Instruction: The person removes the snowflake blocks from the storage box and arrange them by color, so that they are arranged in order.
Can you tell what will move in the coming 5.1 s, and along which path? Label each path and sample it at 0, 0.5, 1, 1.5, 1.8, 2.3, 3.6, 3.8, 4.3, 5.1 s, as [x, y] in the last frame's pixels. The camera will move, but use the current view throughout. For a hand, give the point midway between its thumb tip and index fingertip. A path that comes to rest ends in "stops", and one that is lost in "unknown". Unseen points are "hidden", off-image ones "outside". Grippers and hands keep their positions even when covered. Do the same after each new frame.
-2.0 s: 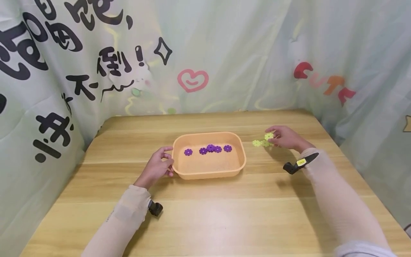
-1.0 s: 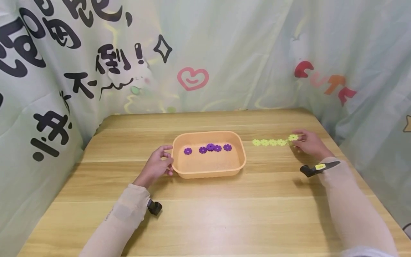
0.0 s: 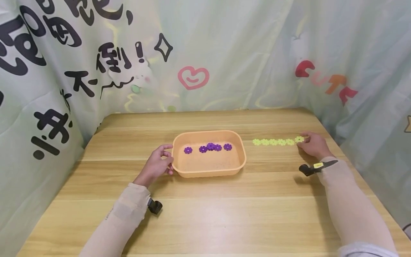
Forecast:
right hand: [304, 139] [304, 141] [303, 141] [293, 135] [278, 132] [252, 132] [215, 148] [215, 148] stops

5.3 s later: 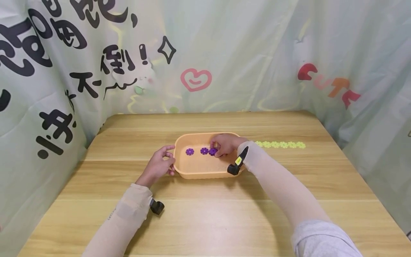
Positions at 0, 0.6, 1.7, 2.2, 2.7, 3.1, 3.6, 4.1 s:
purple snowflake block: [214, 151] [215, 149] [226, 141] [245, 138] [258, 144] [261, 150] [261, 154] [260, 155]
right hand: [217, 153] [217, 152] [230, 142] [248, 140] [260, 145] [264, 151] [264, 157] [264, 157]

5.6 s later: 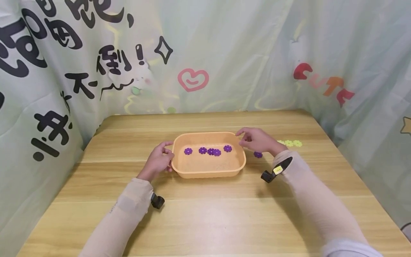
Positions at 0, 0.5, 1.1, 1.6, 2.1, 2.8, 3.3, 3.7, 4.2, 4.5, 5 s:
purple snowflake block: [217, 152] [217, 152] [217, 152] [217, 152] [215, 152] [215, 152] [217, 149] [222, 145] [236, 141] [248, 141] [263, 145]
right hand: [241, 141] [229, 140] [220, 144] [218, 151] [220, 155] [219, 155] [218, 149] [223, 146] [239, 143] [252, 143] [267, 145]

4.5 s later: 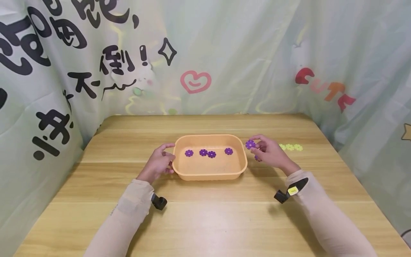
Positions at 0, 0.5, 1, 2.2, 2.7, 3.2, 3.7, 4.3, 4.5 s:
purple snowflake block: [250, 144] [265, 148] [269, 153] [268, 157] stops
right hand: [254, 146] [268, 148] [273, 154] [272, 157] [262, 148] [243, 143] [229, 139] [217, 150] [216, 153]

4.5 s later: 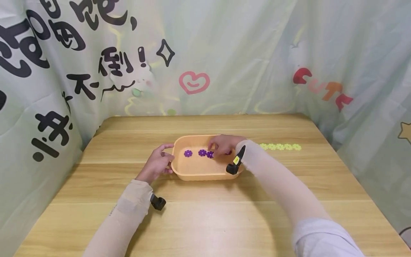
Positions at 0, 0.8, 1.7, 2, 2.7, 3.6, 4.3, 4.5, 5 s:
purple snowflake block: [211, 155] [212, 155] [220, 149] [223, 147] [243, 139] [265, 149] [274, 153] [275, 155] [275, 156]
right hand: [214, 153] [215, 158] [219, 153] [224, 150] [245, 141] [269, 150] [277, 155] [279, 156] [278, 158]

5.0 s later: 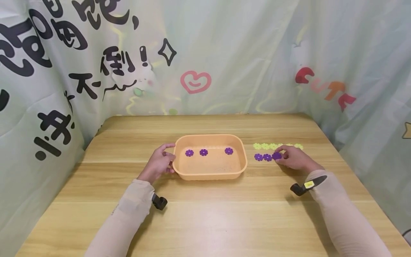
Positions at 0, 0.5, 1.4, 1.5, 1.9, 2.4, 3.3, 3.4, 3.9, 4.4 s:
right hand: [280, 158] [280, 158] [267, 147] [264, 146] [248, 141] [234, 139] [212, 150] [211, 151] [209, 155] [212, 158]

